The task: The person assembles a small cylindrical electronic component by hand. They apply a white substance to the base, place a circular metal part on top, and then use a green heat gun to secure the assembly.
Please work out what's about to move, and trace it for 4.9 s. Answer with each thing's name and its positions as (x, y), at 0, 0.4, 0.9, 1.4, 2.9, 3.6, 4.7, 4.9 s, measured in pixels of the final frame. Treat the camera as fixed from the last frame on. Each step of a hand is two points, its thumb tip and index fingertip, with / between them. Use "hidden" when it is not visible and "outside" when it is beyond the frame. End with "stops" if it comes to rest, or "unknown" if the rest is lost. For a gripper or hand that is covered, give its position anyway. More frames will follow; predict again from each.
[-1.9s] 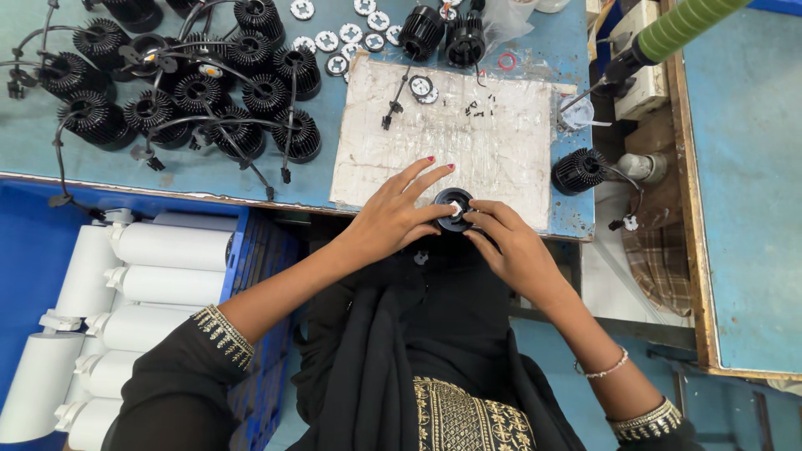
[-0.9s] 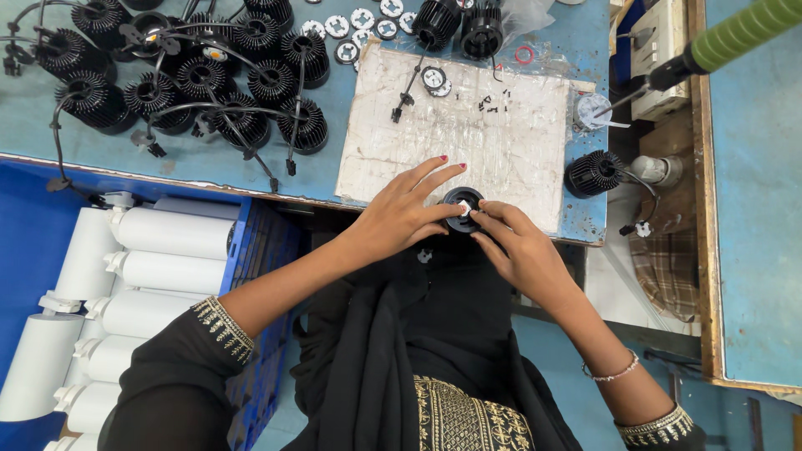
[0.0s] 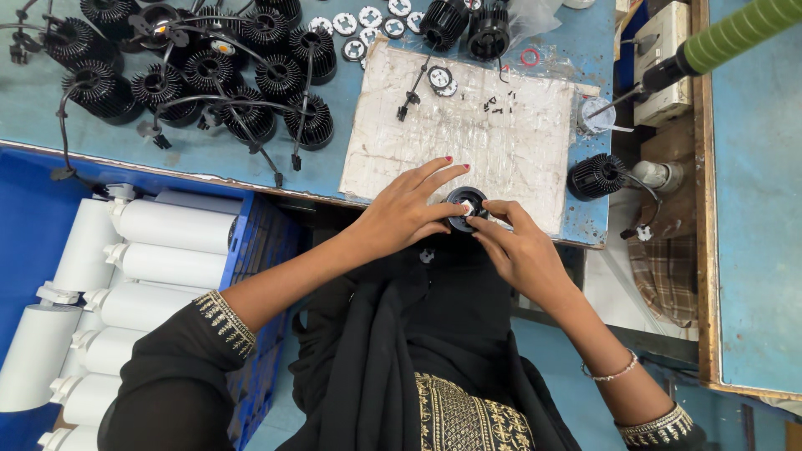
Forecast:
left hand: (445, 236)/(461, 212) (444, 236)/(461, 212) (444, 235)/(463, 210) (443, 235)/(462, 211) (439, 222)/(459, 198) (442, 236)/(448, 215) (438, 223)/(452, 208) (433, 220)/(456, 211)

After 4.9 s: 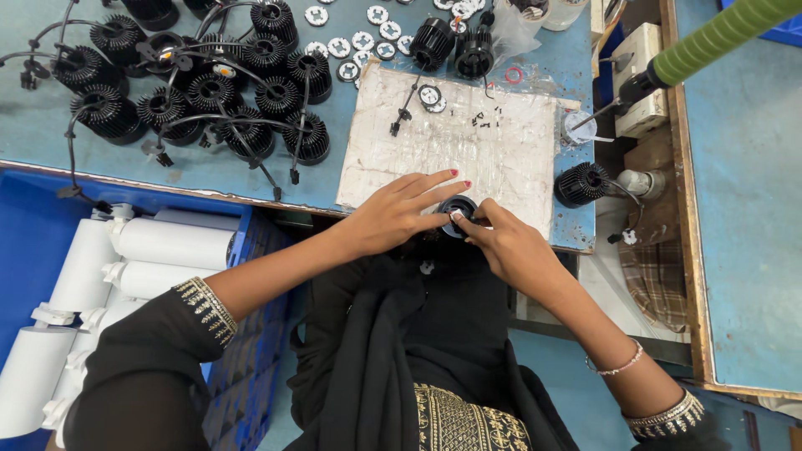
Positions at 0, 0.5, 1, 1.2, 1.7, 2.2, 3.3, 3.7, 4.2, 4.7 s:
white round LED holder disc with dark rim: (429, 95) (429, 95) (429, 95) (429, 95) (429, 95) (429, 95) (429, 95) (429, 95) (429, 95) (448, 130)
left hand: (428, 225)/(451, 215) (431, 245)/(450, 212) (446, 248)/(453, 215) stops
right hand: (479, 242)/(454, 216) (480, 242)/(454, 217) (474, 246)/(468, 227) (473, 248)/(465, 227) (476, 245)/(464, 228) (478, 245)/(463, 229) (465, 254)/(470, 225) (466, 253)/(469, 226) (434, 114)/(445, 91) (448, 150)/(454, 112)

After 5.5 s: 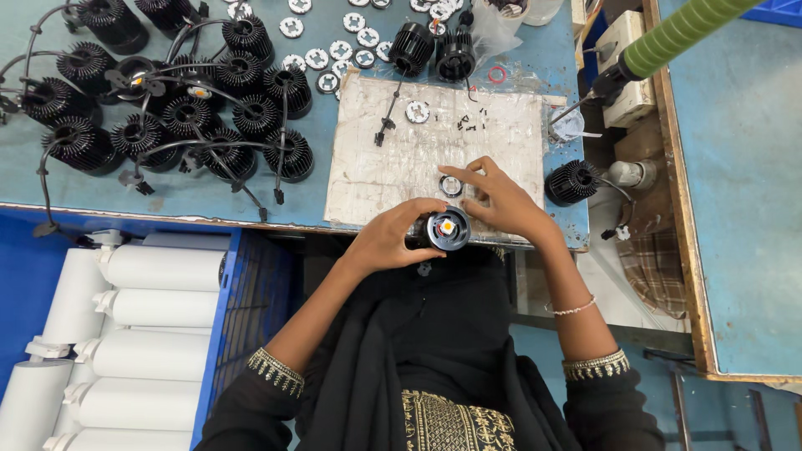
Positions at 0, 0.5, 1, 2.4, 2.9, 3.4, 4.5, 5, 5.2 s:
white round LED holder disc with dark rim: (451, 185) (462, 190) (460, 193) (450, 228) stops
left hand: (441, 256)/(441, 207) (440, 257)/(441, 207) (441, 258)/(442, 207) (444, 260)/(438, 204) (445, 258)/(442, 211) (445, 259)/(443, 223) (446, 258)/(452, 223) stops
right hand: (465, 205)/(443, 169) (464, 211)/(468, 170) (458, 211)/(471, 178) (451, 246)/(459, 217) (448, 244)/(457, 224) stops

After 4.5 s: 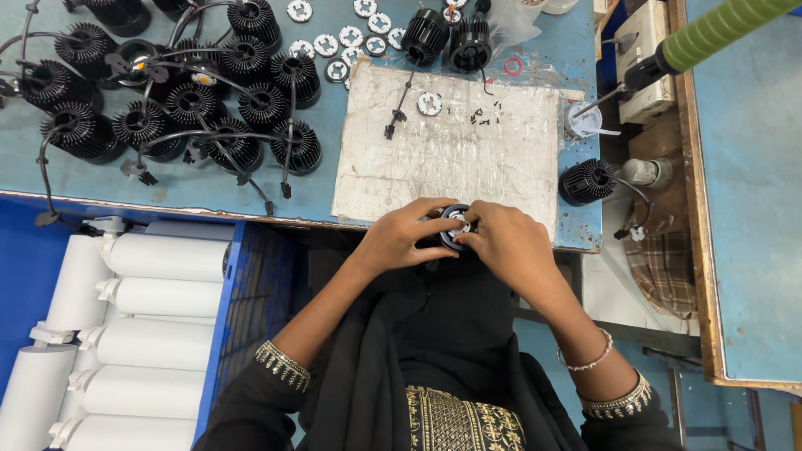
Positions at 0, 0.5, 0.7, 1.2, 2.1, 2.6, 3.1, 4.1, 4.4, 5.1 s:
right hand: (458, 239)/(470, 224) (457, 241)/(471, 224) (457, 240)/(469, 224) (458, 241)/(469, 220) (458, 239)/(473, 225) (458, 238)/(472, 222) (460, 242)/(470, 224) (454, 254)/(470, 224) (454, 260)/(472, 223) (457, 260)/(469, 225)

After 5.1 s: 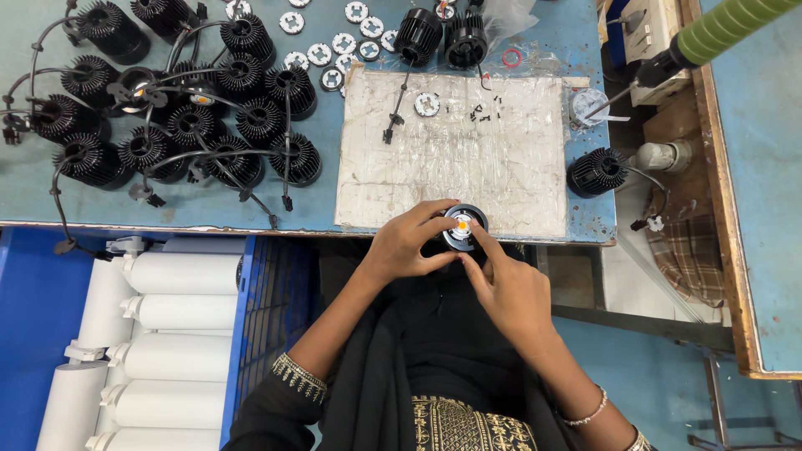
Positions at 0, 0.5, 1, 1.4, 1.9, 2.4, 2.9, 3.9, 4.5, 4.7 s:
right hand: (463, 261)/(473, 224) (459, 263)/(474, 227) (467, 262)/(475, 237) (463, 264)/(473, 244) (462, 258)/(483, 223) (450, 251)/(473, 201) (464, 258)/(463, 204) (467, 256)/(466, 236) (475, 256)/(479, 215) (475, 254)/(480, 215)

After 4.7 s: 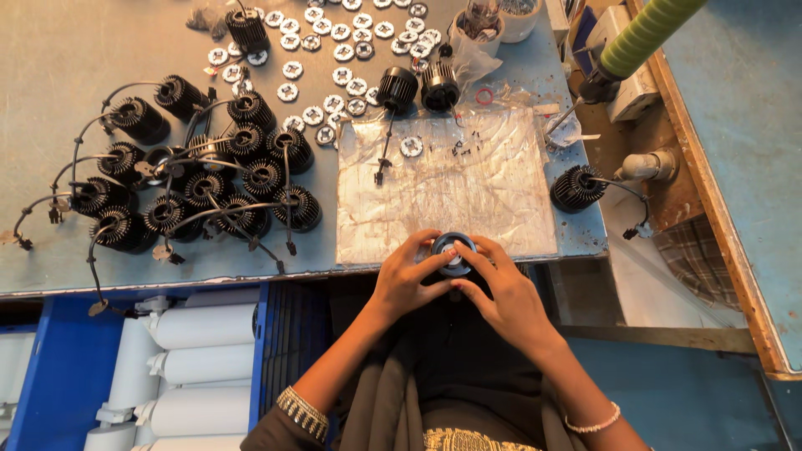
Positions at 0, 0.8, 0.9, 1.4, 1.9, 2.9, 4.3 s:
black cylindrical finned LED housing: (452, 254) (443, 251) (444, 250) (447, 249) (443, 250) (450, 256) (463, 271)
right hand: (460, 282)/(459, 245) (458, 263)/(454, 247) (459, 264)/(455, 250) (466, 269)/(459, 250) (461, 265)/(463, 250) (462, 284)/(463, 244) (451, 302)/(458, 246)

